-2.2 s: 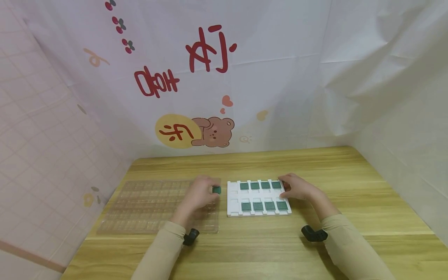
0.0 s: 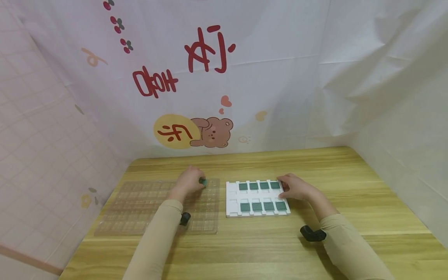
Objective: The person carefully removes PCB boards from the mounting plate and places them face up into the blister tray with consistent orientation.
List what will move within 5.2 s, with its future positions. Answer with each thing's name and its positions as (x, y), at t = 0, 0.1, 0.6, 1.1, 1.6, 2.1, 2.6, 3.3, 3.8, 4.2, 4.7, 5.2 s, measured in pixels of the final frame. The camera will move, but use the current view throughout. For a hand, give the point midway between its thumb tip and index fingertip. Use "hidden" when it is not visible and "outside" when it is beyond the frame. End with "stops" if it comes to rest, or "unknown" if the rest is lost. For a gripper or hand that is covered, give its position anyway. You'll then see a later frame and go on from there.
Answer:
left hand: (204, 185) (204, 185) (204, 185) (204, 186) (204, 186) (204, 187) (205, 186) (214, 179) (222, 179) (228, 179) (232, 180) (234, 180)

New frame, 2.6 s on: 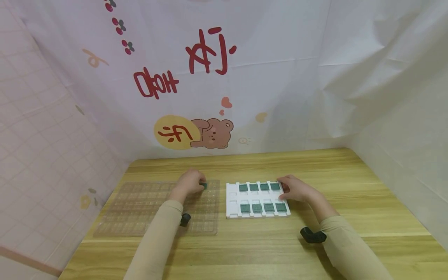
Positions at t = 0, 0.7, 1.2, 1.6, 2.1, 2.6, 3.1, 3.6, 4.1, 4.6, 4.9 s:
left hand: (205, 187) (214, 180) (222, 180) (228, 181) (232, 181) (234, 181) (238, 182) (241, 184) (245, 187) stops

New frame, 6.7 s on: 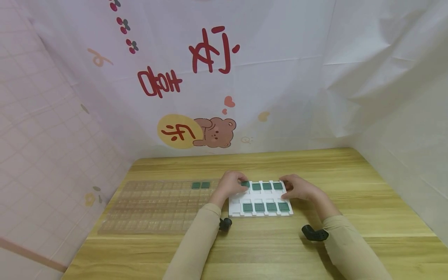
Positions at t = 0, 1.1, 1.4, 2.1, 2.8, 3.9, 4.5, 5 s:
small green square PCB: (245, 184) (244, 180) (239, 178) (221, 177) (215, 178) (216, 181) stops
left hand: (248, 186) (247, 182) (242, 180) (223, 178) (218, 180) (217, 184) stops

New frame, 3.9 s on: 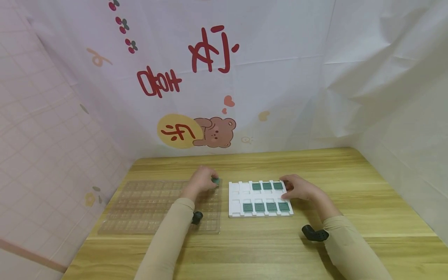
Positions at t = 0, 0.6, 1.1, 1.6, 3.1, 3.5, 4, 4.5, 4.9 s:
left hand: (217, 184) (218, 185) (217, 185) (217, 185) (224, 179) (228, 184) (239, 194) (246, 203) (249, 207)

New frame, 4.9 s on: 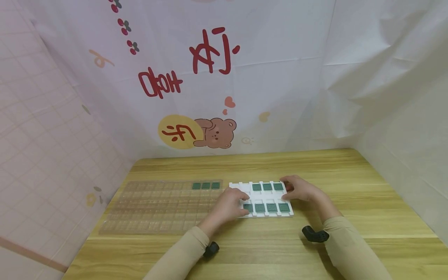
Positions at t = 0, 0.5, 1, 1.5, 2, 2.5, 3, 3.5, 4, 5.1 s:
small green square PCB: (249, 208) (249, 208) (248, 207) (249, 207) (249, 207) (248, 207) (249, 205) (245, 199) (238, 195) (210, 187)
left hand: (249, 208) (250, 209) (250, 210) (249, 210) (249, 210) (249, 210) (250, 208) (247, 202) (240, 198) (214, 188)

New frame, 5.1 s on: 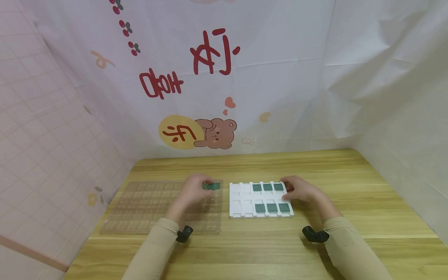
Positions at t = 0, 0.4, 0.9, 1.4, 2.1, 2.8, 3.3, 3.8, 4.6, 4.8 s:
small green square PCB: (211, 187) (204, 184) (198, 185) (196, 187) (196, 190) (196, 192) (196, 193) (196, 194) (196, 196) hidden
left hand: (214, 188) (208, 187) (202, 187) (198, 189) (195, 193) (195, 194) (195, 195) (196, 195) (204, 186) (208, 184)

